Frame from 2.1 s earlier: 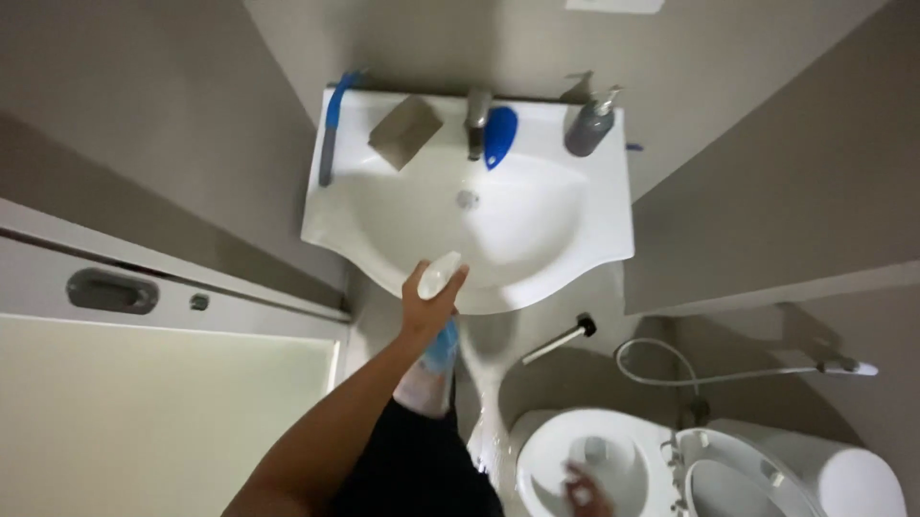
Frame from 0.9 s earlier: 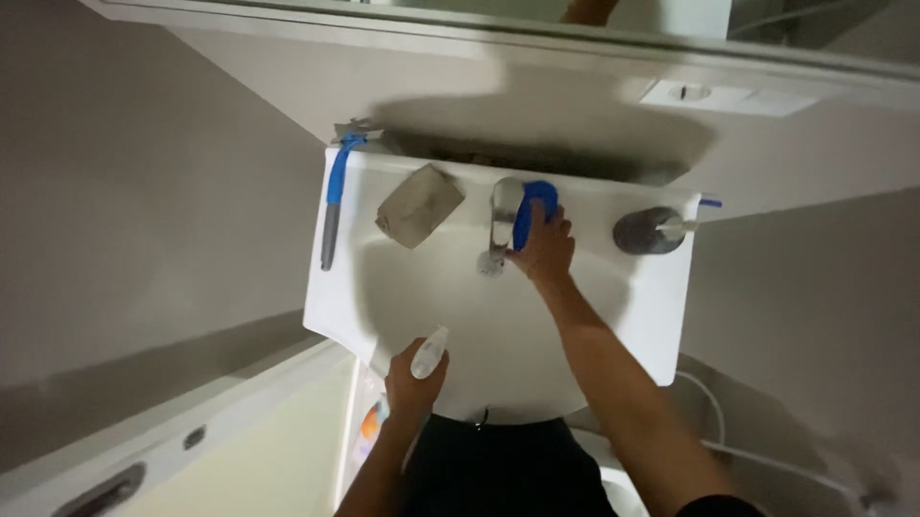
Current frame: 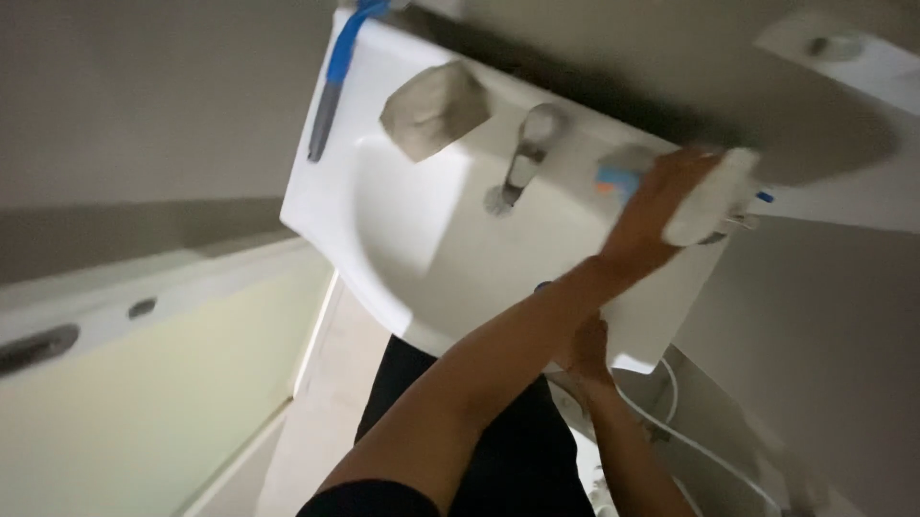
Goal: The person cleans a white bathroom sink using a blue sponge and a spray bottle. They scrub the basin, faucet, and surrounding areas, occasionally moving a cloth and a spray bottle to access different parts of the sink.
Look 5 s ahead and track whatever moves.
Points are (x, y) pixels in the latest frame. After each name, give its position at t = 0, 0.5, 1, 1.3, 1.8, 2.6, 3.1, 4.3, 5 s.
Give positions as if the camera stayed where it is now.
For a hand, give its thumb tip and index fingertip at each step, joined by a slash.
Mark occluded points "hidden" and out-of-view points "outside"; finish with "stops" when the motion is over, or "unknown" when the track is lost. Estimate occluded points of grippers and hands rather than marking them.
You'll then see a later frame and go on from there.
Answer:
blue scrub brush: (545, 289) (536, 216) (434, 250) (382, 186) (392, 206) (495, 206) (430, 246) (371, 198) (381, 210)
left hand: (712, 209)/(720, 164) (613, 237)/(615, 201) (349, 242)/(317, 226) (338, 209)/(303, 200) (336, 208)/(299, 196) (338, 210)/(301, 196) (337, 210)/(300, 195) (348, 214)/(303, 198) (357, 212)/(302, 197)
right hand: (547, 330)/(563, 305) (509, 245)/(518, 215) (470, 277)/(467, 266) (422, 224)/(419, 200) (423, 241)/(429, 220) (515, 241)/(525, 217) (456, 284)/(450, 261) (393, 236)/(402, 217) (391, 246)/(401, 231)

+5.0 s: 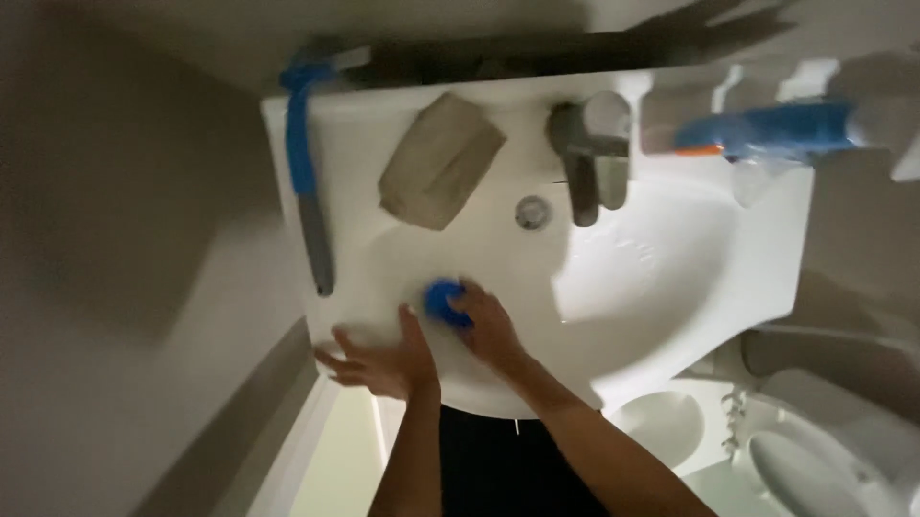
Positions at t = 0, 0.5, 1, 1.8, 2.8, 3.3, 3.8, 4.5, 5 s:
blue scrub brush: (448, 303) (454, 250) (502, 256) (490, 279) (445, 263) (449, 244) (494, 281) (517, 285) (556, 313)
left hand: (402, 308)/(335, 328) (368, 335)/(362, 311) (369, 334)/(368, 330) (378, 317)/(359, 322) stops
right hand: (449, 320)/(452, 298) (454, 274)/(457, 250) (500, 286)/(497, 263) (490, 300)/(482, 280) (451, 282)/(449, 261) (452, 263)/(450, 233) (498, 304)/(487, 285) (526, 289)/(519, 273) (578, 323)/(579, 319)

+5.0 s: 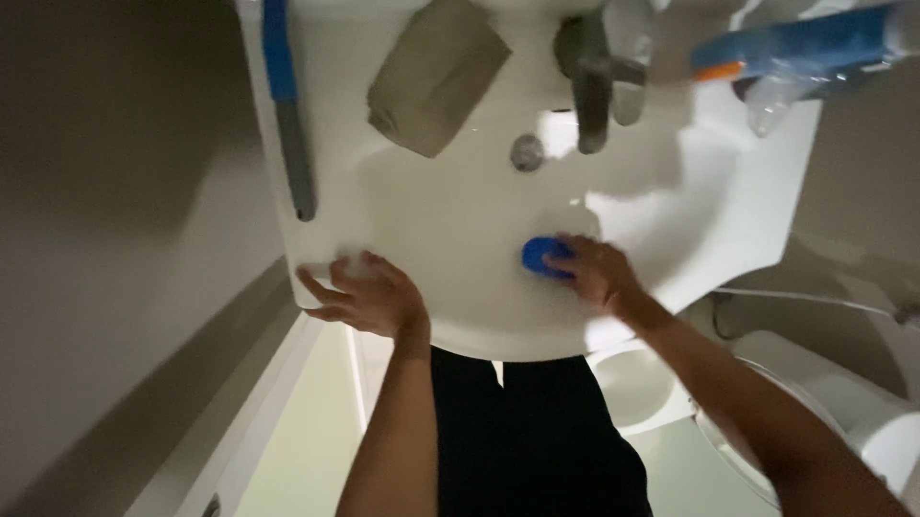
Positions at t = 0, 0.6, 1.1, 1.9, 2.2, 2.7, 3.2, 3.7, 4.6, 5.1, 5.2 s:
blue scrub brush: (548, 257) (546, 278) (491, 261) (383, 248) (451, 243) (465, 190) (499, 244) (531, 206) (532, 156) (499, 232) (460, 219)
left hand: (362, 255)/(341, 261) (359, 256)/(338, 268) (397, 329)/(392, 323) (401, 330)/(396, 326) (399, 331)/(401, 325) (402, 331)/(403, 328) (400, 334)/(400, 328) stops
right hand: (570, 267)/(570, 263) (561, 297)/(553, 273) (499, 273)/(490, 245) (393, 273)/(379, 248) (453, 256)/(441, 236) (475, 209)/(459, 187) (516, 256)/(497, 241) (519, 230)/(521, 154) (523, 186)/(524, 144) (512, 238)/(485, 228) (463, 228)/(441, 209)

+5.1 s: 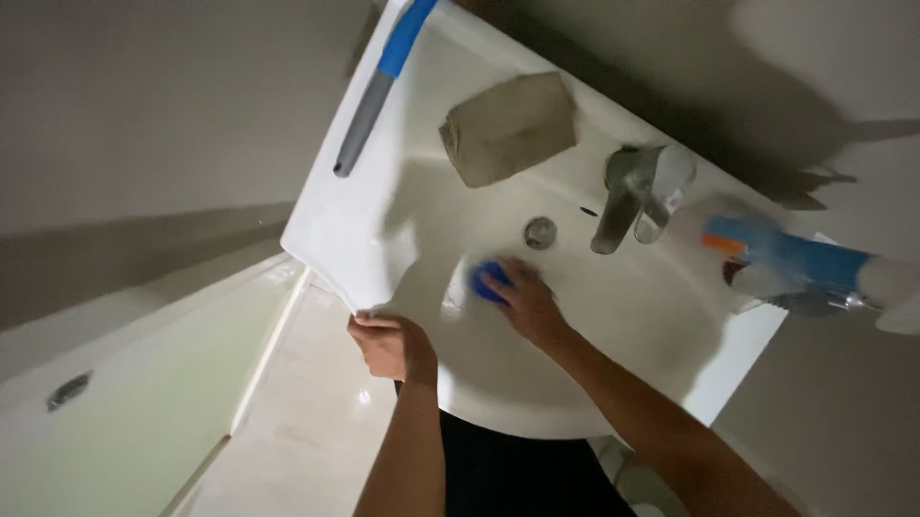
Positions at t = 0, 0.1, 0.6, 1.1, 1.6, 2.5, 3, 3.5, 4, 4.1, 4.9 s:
blue scrub brush: (492, 281) (467, 251) (466, 311) (400, 281) (375, 236) (633, 359) (724, 374) (750, 344) (579, 313) (618, 280) (483, 226)
left hand: (358, 315)/(366, 318) (356, 317)/(366, 320) (361, 315)/(357, 312) (365, 317)/(359, 309) (365, 330)/(363, 310) (409, 383)/(394, 390) (424, 374)/(372, 363) (374, 366)/(401, 365) (373, 368)/(397, 376) (375, 364)/(397, 376) (376, 377)/(401, 369)
right hand: (499, 293)/(482, 271) (466, 259)/(457, 234) (470, 327)/(462, 295) (388, 302)/(389, 260) (375, 271)/(354, 237) (622, 366)/(620, 354) (697, 385)/(713, 368) (725, 355)/(737, 347) (576, 323)/(578, 318) (604, 307)/(604, 292) (473, 251)/(476, 232)

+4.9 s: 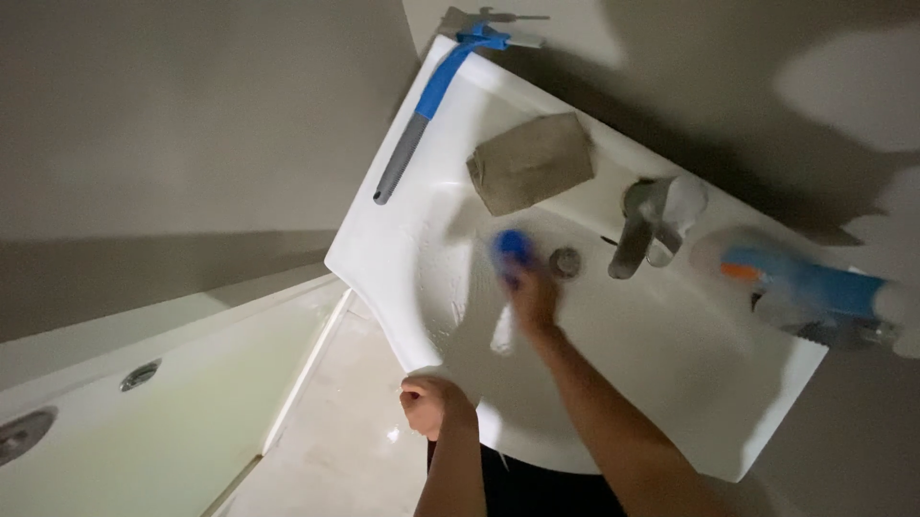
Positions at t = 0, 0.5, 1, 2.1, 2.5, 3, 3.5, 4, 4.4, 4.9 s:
blue scrub brush: (513, 253) (504, 249) (442, 292) (454, 309) (453, 280) (562, 293) (524, 333) (510, 352) (453, 322) (515, 298)
right hand: (503, 276)/(507, 258) (482, 262)/(491, 247) (430, 311)/(436, 284) (450, 333)/(448, 308) (445, 298)/(454, 286) (549, 319)/(552, 311) (536, 350)/(535, 343) (514, 371)/(514, 357) (460, 346)/(455, 327) (519, 320)/(514, 312)

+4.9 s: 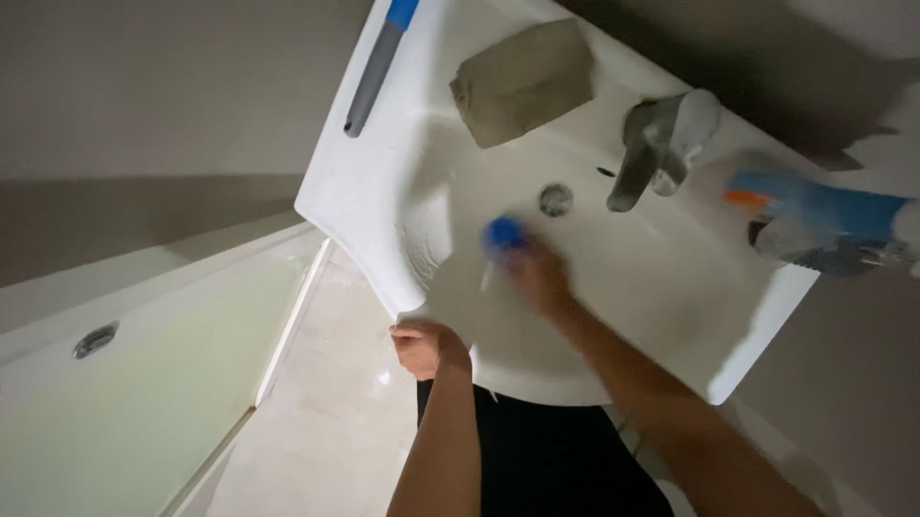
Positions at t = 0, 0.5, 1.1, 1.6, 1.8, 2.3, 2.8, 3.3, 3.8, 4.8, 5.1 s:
blue scrub brush: (506, 238) (601, 238) (608, 214) (492, 271) (555, 201) (470, 209) (452, 184) (470, 261) (518, 304) (472, 45) (563, 75)
gray-beige cloth: (522, 82) (522, 82) (522, 82) (522, 82) (522, 82) (522, 82) (522, 82) (522, 82) (522, 82) (426, 107) (448, 107)
left hand: (391, 329)/(415, 327) (396, 328)/(421, 333) (395, 333)/(419, 331) (393, 331)/(419, 330) (393, 333)/(420, 331) (390, 324)/(417, 328) (391, 326)/(415, 325) (391, 329)/(411, 329) (401, 309)/(381, 303) (394, 91)/(385, 61) (417, 91)/(418, 67)
right hand: (511, 262)/(506, 253) (586, 256)/(588, 235) (592, 234)/(595, 224) (492, 291)/(483, 270) (532, 226)/(535, 206) (470, 234)/(467, 214) (435, 206)/(448, 181) (467, 286)/(463, 259) (515, 334)/(516, 307) (474, 94)/(489, 32) (542, 114)/(560, 59)

